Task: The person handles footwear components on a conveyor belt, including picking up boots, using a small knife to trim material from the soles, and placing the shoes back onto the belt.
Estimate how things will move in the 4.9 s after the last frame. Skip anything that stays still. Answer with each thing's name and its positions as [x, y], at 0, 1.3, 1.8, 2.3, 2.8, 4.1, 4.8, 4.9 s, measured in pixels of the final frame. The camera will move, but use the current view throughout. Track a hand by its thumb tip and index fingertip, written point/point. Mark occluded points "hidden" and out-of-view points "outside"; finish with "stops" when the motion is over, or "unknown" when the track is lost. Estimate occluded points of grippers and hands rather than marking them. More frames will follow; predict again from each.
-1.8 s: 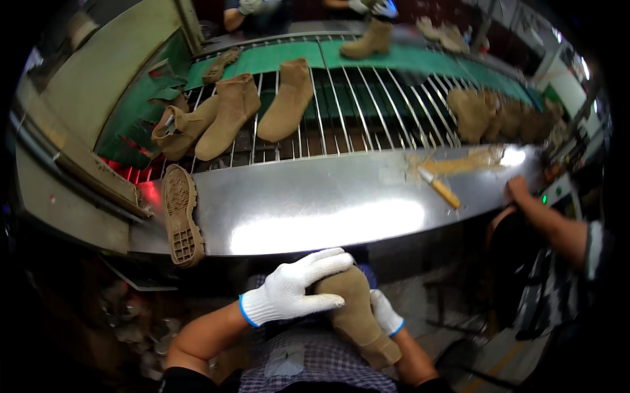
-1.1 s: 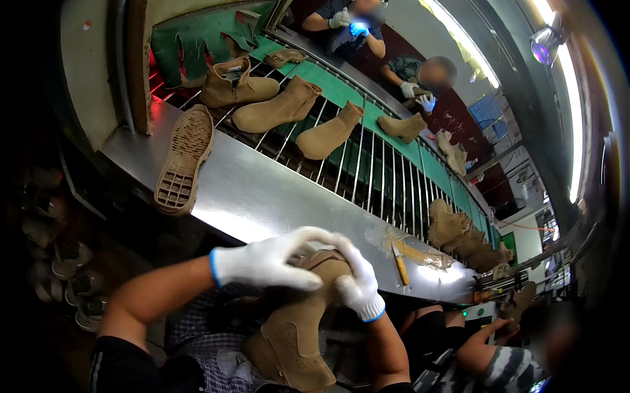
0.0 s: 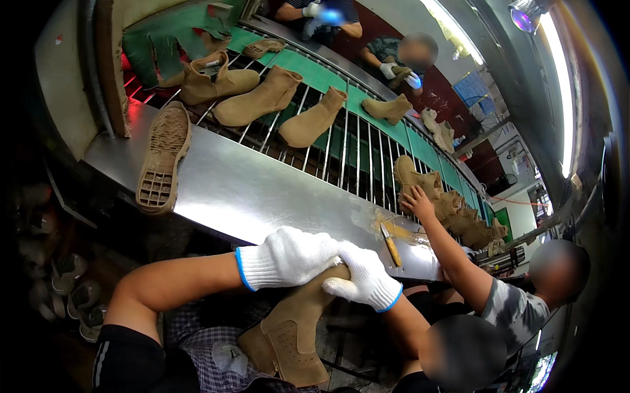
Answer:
tan suede boot with sole: [294, 329] [297, 327] [286, 322] [246, 294] [252, 294] [252, 297] [264, 302] [267, 302]
left hand: [332, 260]/[334, 248] [292, 307]/[310, 266] [300, 304]/[286, 255] [254, 252]/[268, 213] [255, 261]/[264, 224] [262, 201]/[267, 214] [271, 199]/[284, 215] [290, 216]/[293, 205]
right hand: [321, 285]/[325, 246] [328, 305]/[338, 253] [303, 284]/[301, 262] [270, 278]/[290, 240] [275, 248]/[280, 228] [267, 271]/[279, 238] [270, 267]/[295, 215] [268, 269]/[299, 211]

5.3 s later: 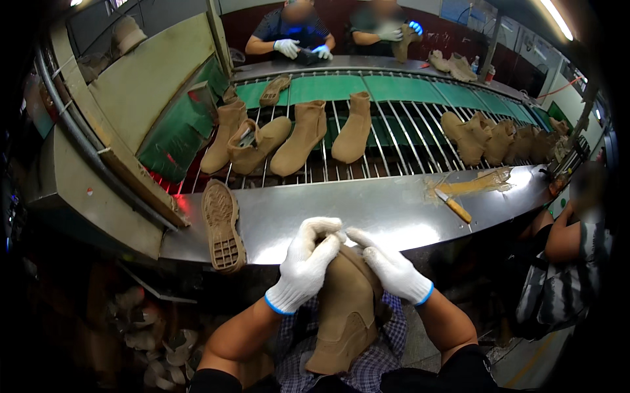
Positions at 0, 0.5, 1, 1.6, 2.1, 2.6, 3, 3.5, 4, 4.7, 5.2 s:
tan suede boot with sole: [346, 309] [347, 292] [333, 216] [365, 214] [395, 201] [410, 202] [380, 177] [294, 197] [339, 240] [337, 235] [336, 230]
small knife with yellow handle: [453, 205] [453, 205] [453, 205] [453, 205] [453, 205] hidden hidden hidden [432, 189] [351, 230] [330, 257]
left hand: [332, 241]/[336, 224] [299, 235]/[306, 222] [315, 257]/[306, 186] [346, 259]/[335, 197] [377, 239]/[360, 188] [386, 222]/[366, 207] [372, 197]/[344, 166] [297, 211]/[264, 175] [318, 271]/[297, 263] [335, 256]/[304, 216] [325, 254]/[302, 218]
right hand: [363, 256]/[355, 227] [351, 286]/[378, 201] [396, 244]/[392, 155] [437, 195]/[419, 167] [423, 227]/[409, 177] [422, 197]/[417, 193] [389, 160]/[385, 134] [396, 160]/[398, 131] [435, 198]/[435, 192] [350, 238]/[362, 241] [338, 273]/[352, 257]

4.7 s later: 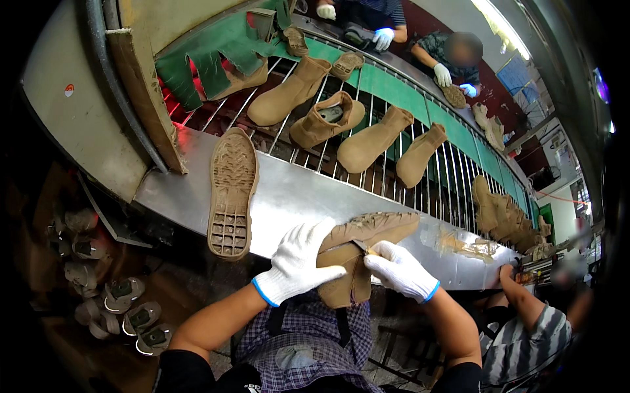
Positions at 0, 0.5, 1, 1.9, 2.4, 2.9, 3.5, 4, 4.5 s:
tan suede boot with sole: [352, 251] [356, 246] [358, 248] [351, 252] [355, 253] [356, 253] [344, 250] [348, 246] [342, 243]
small knife with yellow handle: [366, 250] [348, 275] [365, 255] [385, 242] [404, 238] [399, 235] [414, 253] [358, 263] [360, 261]
left hand: [338, 267]/[326, 216] [331, 263]/[325, 220] [336, 263]/[342, 216] [332, 261]/[346, 213] [333, 261]/[354, 223] [343, 260]/[357, 224] [300, 254]/[290, 218] [317, 213]/[312, 213] [306, 189]/[311, 206]
right hand: [365, 259]/[368, 261] [346, 293]/[361, 279] [350, 266]/[352, 265] [368, 243]/[357, 256] [383, 247]/[393, 245] [379, 246]/[389, 239] [404, 260]/[406, 255] [347, 275]/[356, 268] [342, 273]/[342, 263]

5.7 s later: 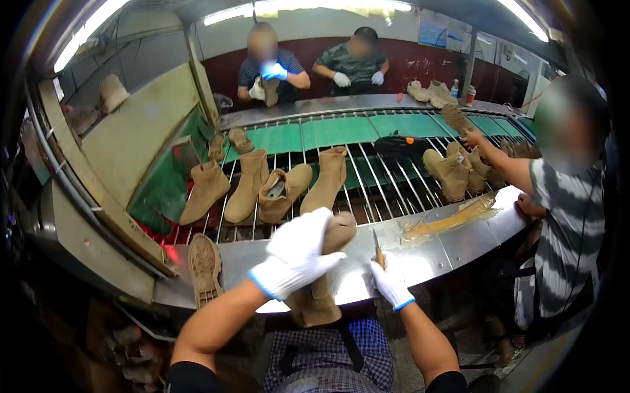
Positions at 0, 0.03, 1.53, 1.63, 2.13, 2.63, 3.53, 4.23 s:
tan suede boot with sole: [320, 270] [315, 273] [308, 286] [305, 289] [300, 289] [313, 284] [318, 291] [316, 293]
small knife with yellow handle: [379, 253] [377, 254] [337, 278] [329, 273] [324, 269] [346, 275] [341, 271] [349, 273]
left hand: [342, 257]/[333, 217] [328, 261]/[316, 219] [290, 278]/[295, 262] [290, 276]/[297, 261] [285, 261]/[292, 258] [296, 278]/[292, 243] [324, 279]/[316, 239] [322, 280]/[318, 244]
right hand: [369, 263]/[374, 259] [368, 261]/[371, 259] [332, 294]/[325, 277] [333, 289]/[325, 271] [329, 287]/[313, 266] [343, 292]/[345, 268] [341, 279]/[352, 275] [348, 279]/[358, 280]

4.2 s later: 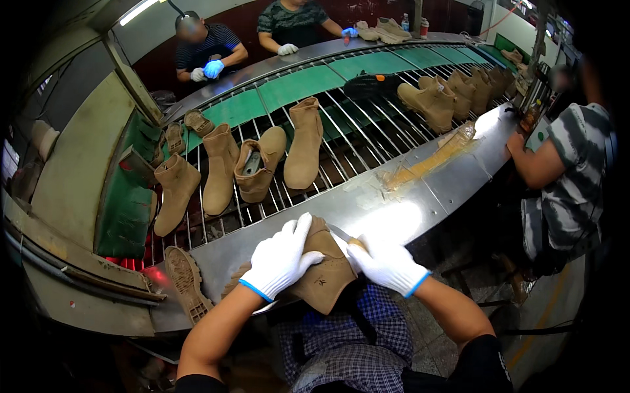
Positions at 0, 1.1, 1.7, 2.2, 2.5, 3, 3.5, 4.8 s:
tan suede boot with sole: [317, 270] [296, 288] [361, 143] [368, 130] hidden hidden hidden hidden
tan suede boot upper: [304, 143] [304, 143] [304, 143] [314, 151] [336, 137] [303, 284] [343, 313] [377, 342]
tan rubber sole: [187, 285] [187, 285] [187, 285] [187, 285] [187, 285] [187, 285] [187, 285] [333, 305]
small knife with yellow handle: [348, 239] [395, 214] stops
left hand: [320, 256]/[306, 216] [291, 325]/[291, 316] [267, 287]/[259, 276] [276, 290]/[268, 282] [277, 285]/[265, 277] [267, 288]/[262, 269] [219, 272]/[203, 258] [352, 347]/[337, 287]
right hand: [348, 249]/[360, 246] [304, 285]/[292, 261] [391, 136]/[376, 141] [313, 126]/[339, 115] [347, 123]/[352, 117] [315, 282]/[298, 261] [367, 327]/[360, 332] [378, 321]/[360, 328]

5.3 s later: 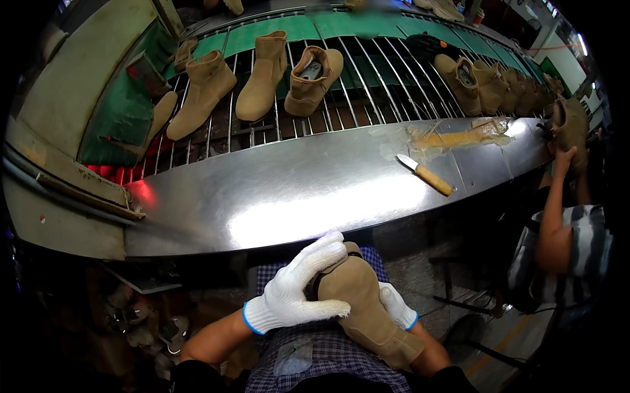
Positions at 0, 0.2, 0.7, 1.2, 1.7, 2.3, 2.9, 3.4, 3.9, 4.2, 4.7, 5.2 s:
tan suede boot upper: [364, 309] [362, 311] [367, 290] [335, 311] [320, 332] [325, 336] [313, 338] [312, 327] [323, 314] [283, 295] [292, 296] [287, 296]
tan rubber sole: [340, 255] [341, 254] [325, 243] [302, 246] [295, 271] [306, 263] [292, 291] [288, 275] [288, 272] [306, 262] [331, 270] [302, 244]
left hand: [344, 315]/[340, 247] [340, 315]/[337, 250] [351, 275]/[340, 211] [322, 264]/[324, 209] [324, 247]/[319, 237] [341, 241]/[350, 214] [317, 287]/[332, 241] [316, 278]/[327, 231] [308, 316]/[282, 259] [271, 254]/[270, 195] [284, 254]/[285, 213] [278, 237]/[282, 210]
right hand: [380, 287]/[350, 285] [372, 288]/[348, 286] [368, 257]/[340, 260] [355, 223]/[337, 192] [359, 278]/[344, 217] [358, 272]/[348, 214] [363, 285]/[348, 228] [359, 270]/[352, 214] [371, 232]/[340, 193] [301, 265]/[299, 217] [316, 241]/[311, 214] [309, 308]/[315, 252]

